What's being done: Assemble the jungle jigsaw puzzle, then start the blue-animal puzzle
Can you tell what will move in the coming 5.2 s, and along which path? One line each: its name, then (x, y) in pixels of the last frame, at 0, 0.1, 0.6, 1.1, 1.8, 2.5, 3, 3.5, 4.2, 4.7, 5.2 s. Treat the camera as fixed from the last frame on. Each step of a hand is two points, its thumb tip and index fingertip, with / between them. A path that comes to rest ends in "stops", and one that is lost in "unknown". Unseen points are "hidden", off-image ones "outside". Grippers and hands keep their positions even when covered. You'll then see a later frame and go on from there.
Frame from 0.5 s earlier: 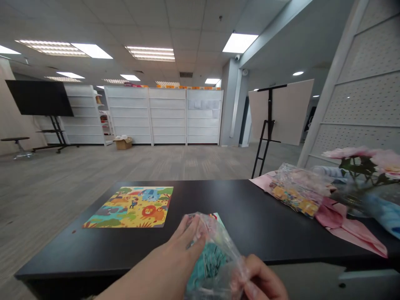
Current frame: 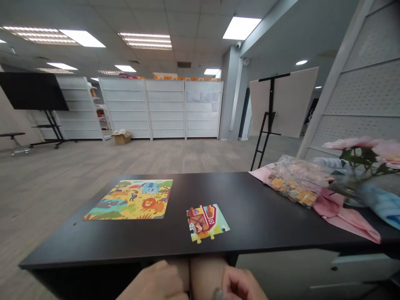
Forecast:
red barn puzzle section: (206, 223) (206, 223) (204, 228) (204, 231) (201, 222) (201, 222) (202, 211) (204, 212) (212, 209) (219, 207) (209, 211)

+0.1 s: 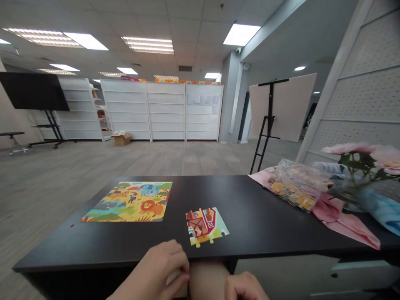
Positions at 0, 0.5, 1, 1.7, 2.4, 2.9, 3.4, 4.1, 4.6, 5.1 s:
red barn puzzle section: (206, 226) (204, 231) (203, 234) (201, 225) (200, 225) (202, 213) (203, 215) (211, 212) (219, 210) (208, 214)
left hand: (188, 276)/(190, 284) (195, 249)/(197, 214) (188, 231)/(194, 210) (180, 207)/(185, 206) (184, 229)/(187, 215) (194, 213)/(191, 214) (197, 206)/(195, 206) (198, 206)/(198, 212) (208, 209)/(206, 214) unknown

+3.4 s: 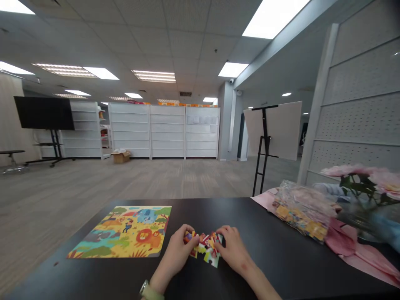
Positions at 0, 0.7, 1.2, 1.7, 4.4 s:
red barn puzzle section: (205, 247) (214, 243) (222, 241) (211, 246) hidden
left hand: (198, 237)/(196, 236) (199, 236)/(199, 244) (210, 240)/(208, 246) unknown
right hand: (214, 237)/(215, 233) (227, 234)/(229, 224) (235, 233)/(233, 224) (208, 255)/(208, 247) outside

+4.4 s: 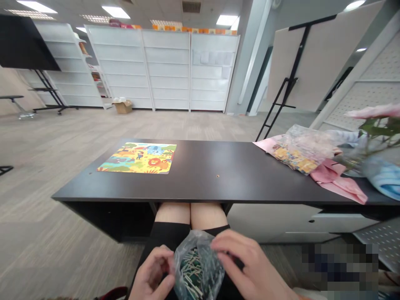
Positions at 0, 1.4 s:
clear plastic bag: (197, 267) (207, 206)
left hand: (171, 271)/(174, 259) (185, 214)/(190, 193)
right hand: (215, 256)/(205, 242) (244, 201)/(230, 187)

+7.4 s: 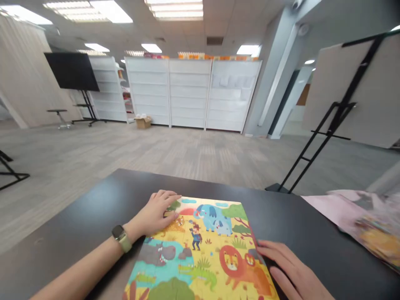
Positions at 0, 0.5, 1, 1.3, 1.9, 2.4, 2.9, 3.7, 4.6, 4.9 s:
jungle animal jigsaw puzzle: (197, 248) (200, 252) (219, 244) (220, 251) (217, 253) (216, 243) (218, 259) (209, 228) (216, 233) (215, 230)
left hand: (177, 212)/(181, 198) (169, 217)/(177, 201) (182, 224)/(191, 206) (182, 220)/(191, 207) (184, 214)/(191, 210) (197, 209)/(193, 207) (197, 207)/(190, 209) (192, 179)/(189, 183) (216, 239)/(220, 204) (217, 220)/(217, 201)
right hand: (270, 265)/(256, 248) (287, 259)/(277, 266) (259, 224)/(255, 219) (261, 226)/(264, 220) (246, 214)/(252, 219) (235, 204)/(245, 215) (235, 211)/(245, 216) (239, 185)/(246, 197) (221, 206)/(223, 208) (218, 213)/(221, 213)

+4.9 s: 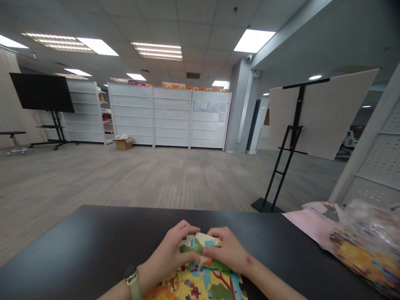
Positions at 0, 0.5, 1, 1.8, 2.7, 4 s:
jungle animal jigsaw puzzle: (200, 277) (197, 276) (198, 272) (197, 272) (203, 283) outside
left hand: (202, 261)/(201, 235) (197, 248)/(197, 238) (198, 242)/(198, 247) (189, 226)/(186, 234) (202, 251)/(199, 222) outside
right hand: (202, 252)/(207, 250) (211, 234)/(215, 245) (210, 226)/(216, 239) (205, 248)/(205, 247) (200, 261)/(196, 236) outside

